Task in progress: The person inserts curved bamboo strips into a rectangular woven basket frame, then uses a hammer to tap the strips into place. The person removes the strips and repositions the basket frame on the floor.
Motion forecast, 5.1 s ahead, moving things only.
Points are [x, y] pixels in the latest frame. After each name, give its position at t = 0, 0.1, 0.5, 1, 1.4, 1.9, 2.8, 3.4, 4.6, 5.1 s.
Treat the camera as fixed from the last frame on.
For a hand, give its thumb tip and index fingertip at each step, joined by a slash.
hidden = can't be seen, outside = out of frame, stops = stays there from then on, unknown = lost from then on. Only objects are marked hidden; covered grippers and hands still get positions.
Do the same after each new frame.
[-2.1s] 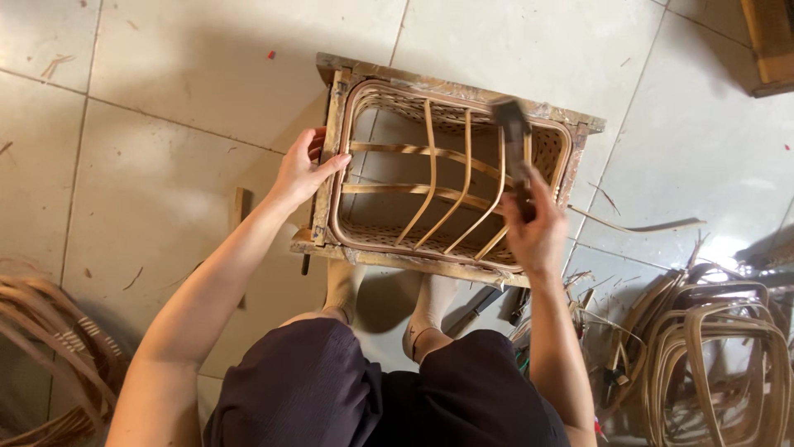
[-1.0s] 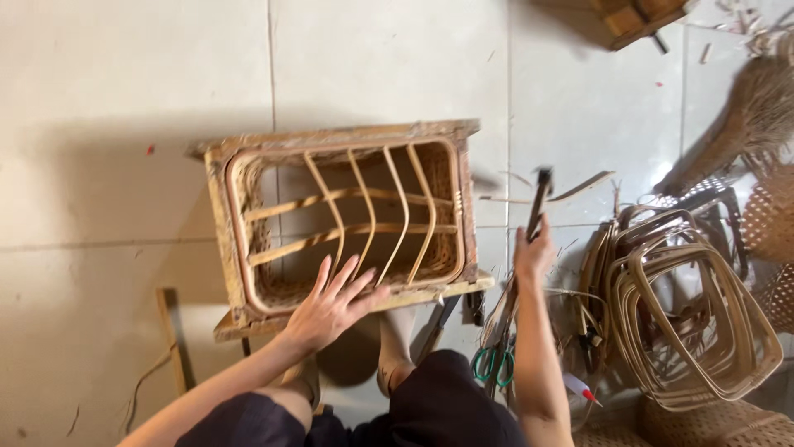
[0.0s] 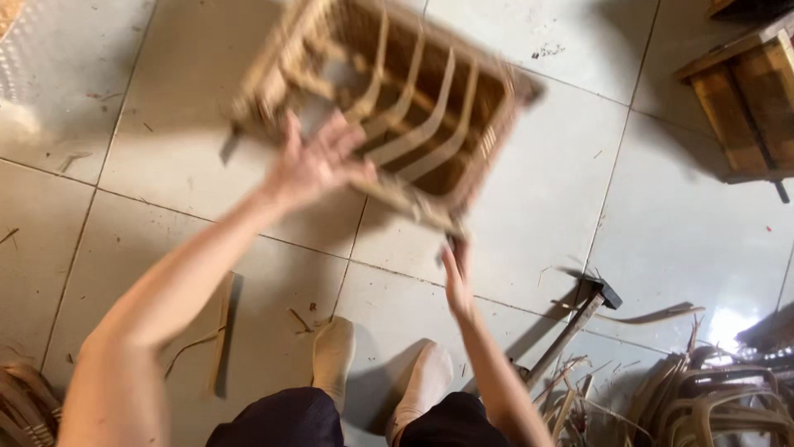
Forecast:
wooden mold with woven basket and orange side panel: [385, 106] [359, 48] [341, 26] [311, 18] [322, 9] [295, 22] stops
hammer with wooden handle: [573, 325] [573, 325] [573, 325] [564, 307] [591, 313] stops
wooden mold with woven basket: [747, 106] [747, 106] [747, 106] [747, 106] [747, 106] outside outside [668, 143] [506, 242] [505, 250]
bunch of curved bamboo strips: hidden hidden hidden hidden hidden hidden hidden [621, 140] [621, 140] [489, 231]
left hand: [342, 176]/[375, 170] [298, 84]/[329, 65] [376, 114]/[399, 82] [348, 83]/[349, 76] [310, 43]/[306, 42] [487, 216]/[516, 169] [484, 214]/[514, 168] [492, 172]/[540, 144] [396, 301]/[397, 262] [408, 311]/[397, 255]
right hand: [447, 250]/[451, 229] [412, 191]/[422, 163] [467, 262]/[469, 249] [545, 319]/[554, 305] [597, 331]/[602, 319] [708, 157]/[744, 133] [697, 98]/[725, 82] [538, 195]/[553, 182] [392, 297]/[404, 295] [399, 270]/[415, 263]

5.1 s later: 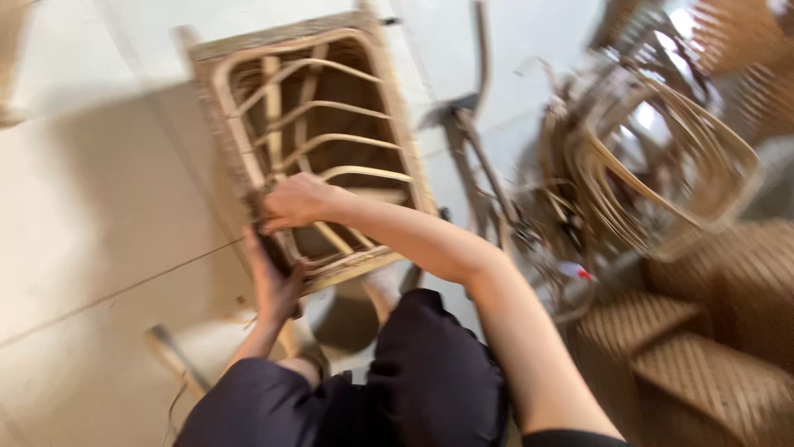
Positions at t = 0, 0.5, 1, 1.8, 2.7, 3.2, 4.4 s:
wooden mold with woven basket: [313, 149] [322, 147] [320, 149] [316, 148] [320, 173] [327, 160] [318, 164]
bunch of curved bamboo strips: [325, 143] [348, 129] [337, 85] [359, 130] [376, 88] [333, 120] [267, 134]
left hand: [306, 259]/[247, 225] [282, 197]/[218, 165] [261, 174]/[203, 141] [250, 175]/[196, 145] [267, 170]/[204, 133] [264, 173]/[208, 145] [320, 155]/[317, 146]
right hand: [266, 234]/[281, 218] [265, 185]/[283, 171] [270, 147]/[268, 144] [282, 98]/[286, 95] [294, 33]/[309, 42] [273, 70]/[292, 83] [172, 92]/[178, 77]

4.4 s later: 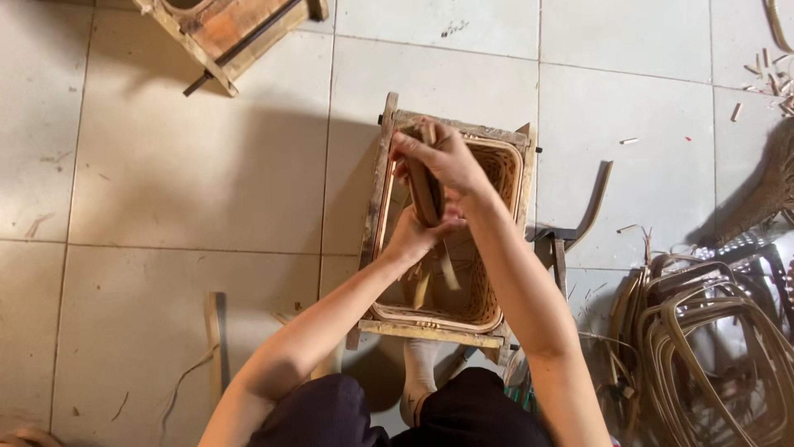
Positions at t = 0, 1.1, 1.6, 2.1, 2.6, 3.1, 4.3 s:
bunch of curved bamboo strips: [424, 186] [475, 58] outside hidden hidden hidden hidden
pair of long bamboo strips: [424, 286] [424, 286] [424, 286] [424, 286] [424, 286] [424, 286] [422, 205]
left hand: [462, 221]/[455, 212] [415, 205]/[407, 161] [412, 208]/[412, 182] [404, 201]/[404, 179] [403, 190]/[403, 174] stops
right hand: [397, 136]/[395, 125] [500, 115]/[507, 105] outside [432, 192]/[451, 166] [413, 202]/[414, 187] [382, 273]/[384, 271] [381, 281]/[381, 276]

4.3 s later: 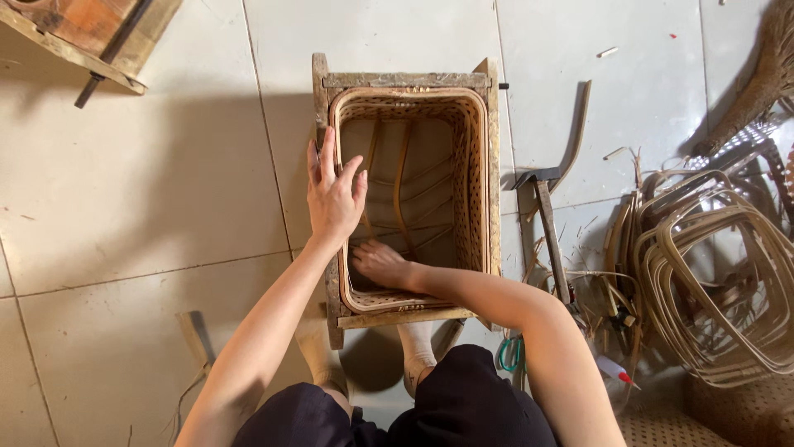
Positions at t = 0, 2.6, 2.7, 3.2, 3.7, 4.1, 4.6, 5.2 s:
pair of long bamboo strips: [387, 186] [522, 216] stops
bunch of short bamboo strips: [424, 205] [403, 214] [403, 211] [407, 239] [405, 214] [415, 222] [401, 181] [475, 204]
left hand: [363, 174]/[360, 161] [356, 166]/[341, 137] [355, 167]/[343, 138] [355, 166]/[346, 140] [355, 167]/[348, 145] [355, 166]/[350, 147] [356, 164]/[351, 147] [418, 222]/[406, 192]
right hand: [365, 268]/[363, 262] [405, 249]/[401, 242] [391, 251]/[390, 243] [386, 257]/[386, 251] [402, 237]/[395, 230] [393, 233]/[392, 228] [388, 184]/[388, 178] [496, 208]/[490, 197]

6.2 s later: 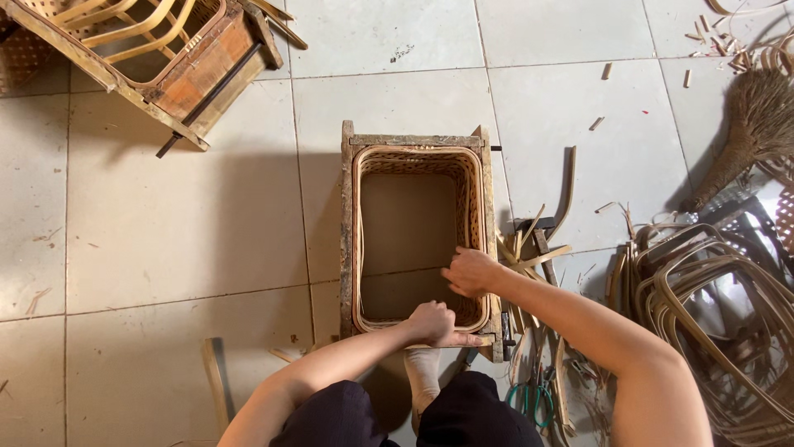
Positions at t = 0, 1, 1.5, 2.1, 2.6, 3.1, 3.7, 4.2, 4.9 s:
wooden mold with woven basket: [418, 240] [414, 239] [414, 239] [414, 239] [404, 228] [386, 218] [404, 235] stops
rectangular bamboo hoop: [416, 242] [414, 246] [417, 242] [440, 235] [588, 219] [581, 229] stops
left hand: [475, 348]/[435, 331] [403, 252]/[373, 232] [437, 313]/[440, 306] [420, 318]/[430, 295] [347, 348]/[336, 307] [339, 351]/[338, 335] [347, 348]/[338, 316] [347, 348]/[331, 306] [346, 350]/[330, 312]
right hand: [448, 288]/[454, 276] [469, 312]/[475, 312] [474, 314]/[476, 313] [467, 334]/[469, 321] [535, 279]/[540, 276] [505, 306]/[510, 306] [504, 323]/[508, 306] [496, 343]/[492, 328] [467, 345]/[473, 351]

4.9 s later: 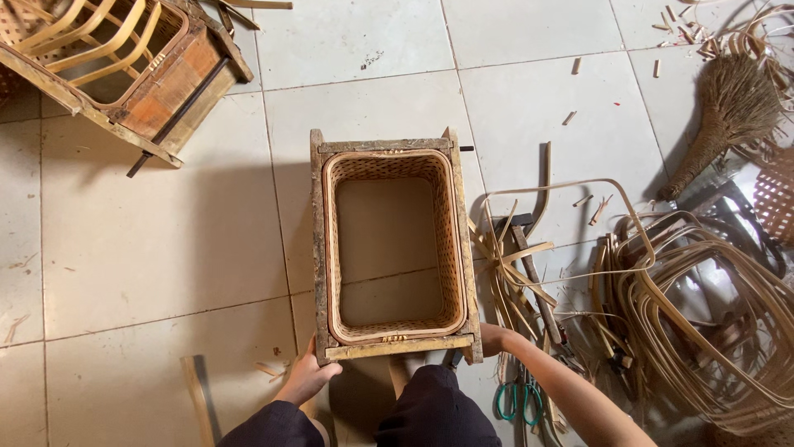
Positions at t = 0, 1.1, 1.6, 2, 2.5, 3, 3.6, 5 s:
right hand: [461, 354]/[467, 360] [461, 355]/[467, 358] [462, 348]/[473, 343] [459, 346]/[472, 343] [460, 346]/[474, 342] [461, 346]/[473, 343] [459, 345]/[475, 345] [468, 357]/[466, 356]

